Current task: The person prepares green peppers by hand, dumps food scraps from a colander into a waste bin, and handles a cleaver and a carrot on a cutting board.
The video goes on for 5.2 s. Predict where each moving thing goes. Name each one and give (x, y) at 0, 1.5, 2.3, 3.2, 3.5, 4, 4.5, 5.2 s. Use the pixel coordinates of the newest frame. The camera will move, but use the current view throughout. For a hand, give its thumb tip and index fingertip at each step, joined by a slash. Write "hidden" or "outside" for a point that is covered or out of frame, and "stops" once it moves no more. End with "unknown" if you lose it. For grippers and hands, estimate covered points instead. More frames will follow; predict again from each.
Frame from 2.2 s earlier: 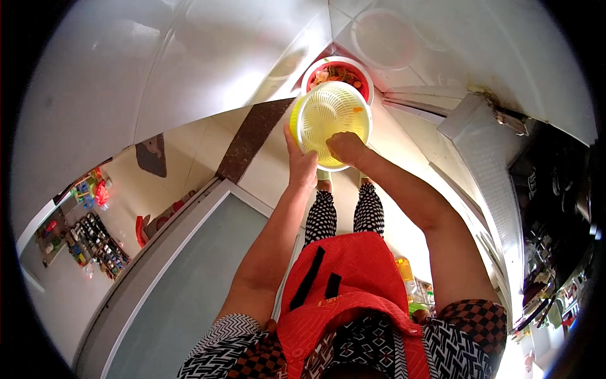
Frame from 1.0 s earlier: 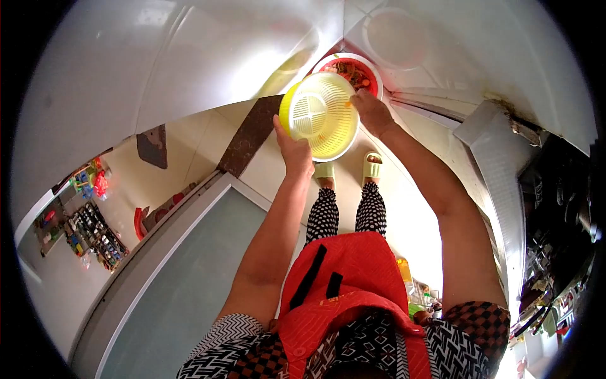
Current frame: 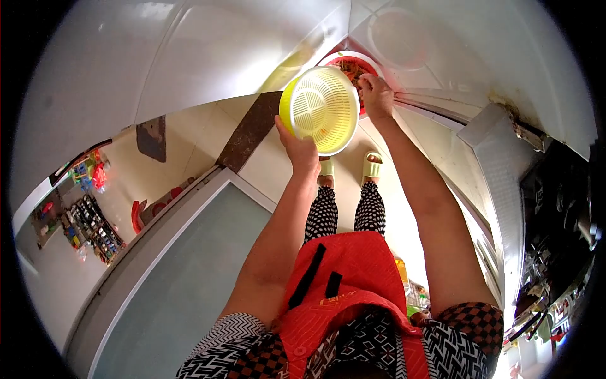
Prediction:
white colander nested in yellow basin: (321, 111) (307, 127) (390, 232) (483, 364) (482, 366) (495, 362) stops
left hand: (311, 135)/(279, 119) (300, 148)/(278, 135) (328, 240)/(329, 191) (480, 350)/(501, 341) (483, 354)/(500, 346) (499, 347)/(511, 343) (495, 348)/(505, 343) (498, 346)/(504, 345)
right hand: (360, 84)/(362, 76) (365, 97)/(371, 104) (420, 231)/(433, 206) (468, 359)/(472, 353) (467, 363)/(469, 358) (480, 362)/(480, 358) (480, 362)/(480, 360) (485, 358)/(485, 357)

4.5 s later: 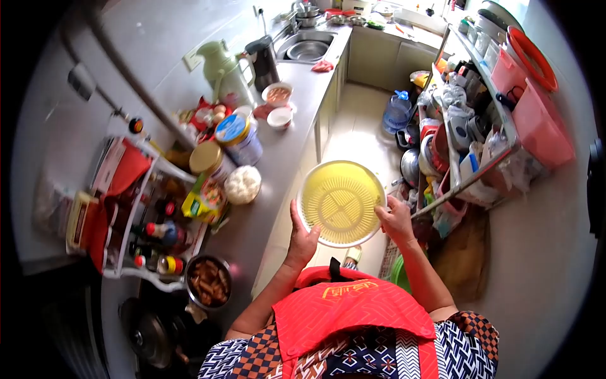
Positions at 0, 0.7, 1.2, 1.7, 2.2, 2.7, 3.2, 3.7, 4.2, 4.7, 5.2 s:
white colander nested in yellow basin: (342, 203) (370, 81) (373, 49) (359, 31) (337, 25) (329, 26) stops
left hand: (316, 229)/(293, 202) (351, 91)/(337, 73) (362, 53)/(350, 41) (354, 36)/(343, 30) (337, 28)/(326, 26) (330, 30)/(319, 28) (331, 26)/(320, 28) (351, 15)/(347, 11) (371, 15)/(371, 12) (390, 19)/(390, 16) (358, 25)/(358, 30)
right hand: (378, 207)/(376, 202) (392, 80)/(391, 79) (390, 48)/(389, 49) (374, 26)/(373, 26) (351, 24)/(351, 23) (343, 23)/(341, 23) (342, 21)/(341, 22) (349, 13)/(346, 14) (371, 14)/(370, 15) (391, 19)/(389, 20) (374, 19)/(371, 20)

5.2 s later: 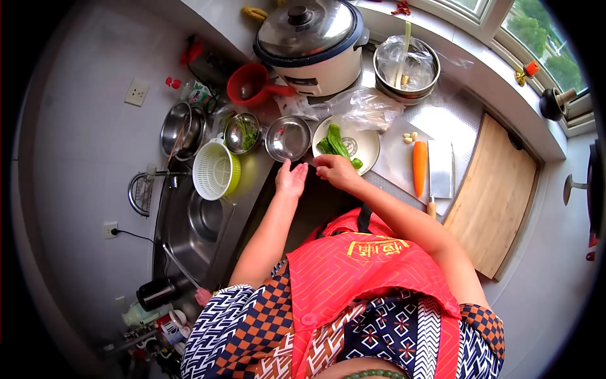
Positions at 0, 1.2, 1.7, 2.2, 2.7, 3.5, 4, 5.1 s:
small empty steel bowl: (288, 139) (429, 132) (462, 121) (464, 116) stops
cleaver with wooden handle: (439, 172) (439, 172) (439, 172) (439, 172) (440, 169) (443, 168) (440, 158) (445, 165)
peeled carrot: (419, 168) (419, 168) (419, 168) (419, 168) (419, 168) (424, 166) (433, 170) (430, 158)
left hand: (286, 159)/(291, 162) (407, 148)/(405, 126) (449, 130)/(448, 119) (449, 122)/(443, 114) (417, 163)/(414, 150) (427, 171)/(419, 147) (420, 144)/(426, 140) (426, 167)/(430, 147)
right hand: (318, 169)/(315, 162) (425, 169)/(430, 165) (463, 145)/(465, 142) (466, 142)/(470, 133) (429, 196)/(436, 191) (441, 200)/(449, 187) (442, 191)/(447, 177) (446, 190)/(447, 184)

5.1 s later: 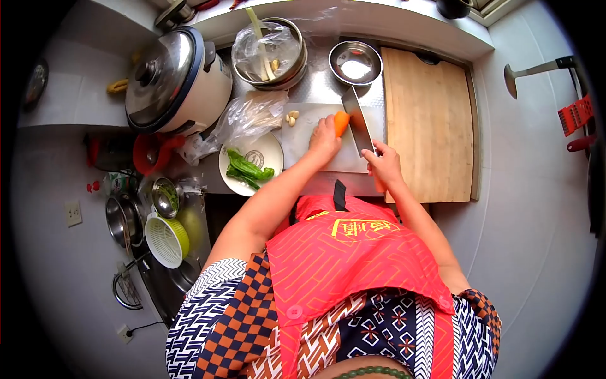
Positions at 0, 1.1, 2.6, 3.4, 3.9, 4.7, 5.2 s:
cleaver with wooden handle: (358, 123) (365, 125) (206, 186) (183, 203) (190, 199) (301, 130) (363, 133)
peeled carrot: (336, 128) (326, 137) (326, 137) (326, 137) (326, 137) (326, 137) (334, 141)
left hand: (337, 138)/(332, 116) (297, 121)/(298, 119) (192, 199)/(197, 176) (178, 201)/(176, 202) (191, 228)/(190, 227) (243, 176)/(241, 172) (351, 151)/(357, 140)
right hand: (365, 153)/(365, 145) (383, 154)/(379, 154) (241, 186)/(241, 186) (211, 207)/(212, 206) (226, 200)/(210, 193) (331, 159)/(326, 142) (387, 161)/(381, 153)

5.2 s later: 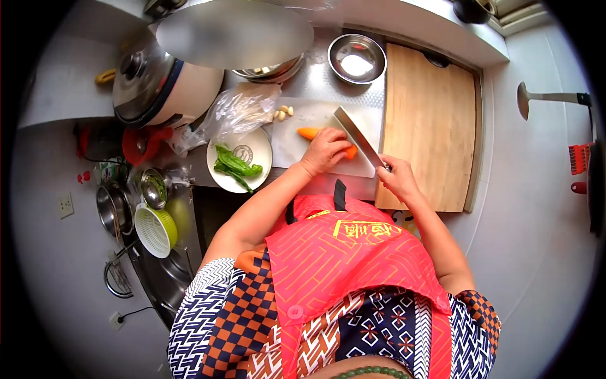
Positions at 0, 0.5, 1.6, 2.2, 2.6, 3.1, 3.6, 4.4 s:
cleaver with wooden handle: (358, 137) (368, 122) (371, 125) (350, 127) (349, 124) (274, 145) (151, 254) (155, 272)
left hand: (344, 155)/(350, 144) (341, 156)/(351, 143) (362, 134)/(367, 107) (277, 74)/(307, 78) (256, 105)/(278, 99) (189, 237)/(191, 229) (162, 278)/(163, 272) (194, 260)/(192, 258)
right hand: (380, 168)/(375, 159) (387, 152)/(383, 146) (391, 141)/(379, 127) (388, 138)/(374, 127) (390, 147)/(377, 128) (322, 161)/(295, 144) (176, 266)/(163, 255) (167, 278)/(168, 275)

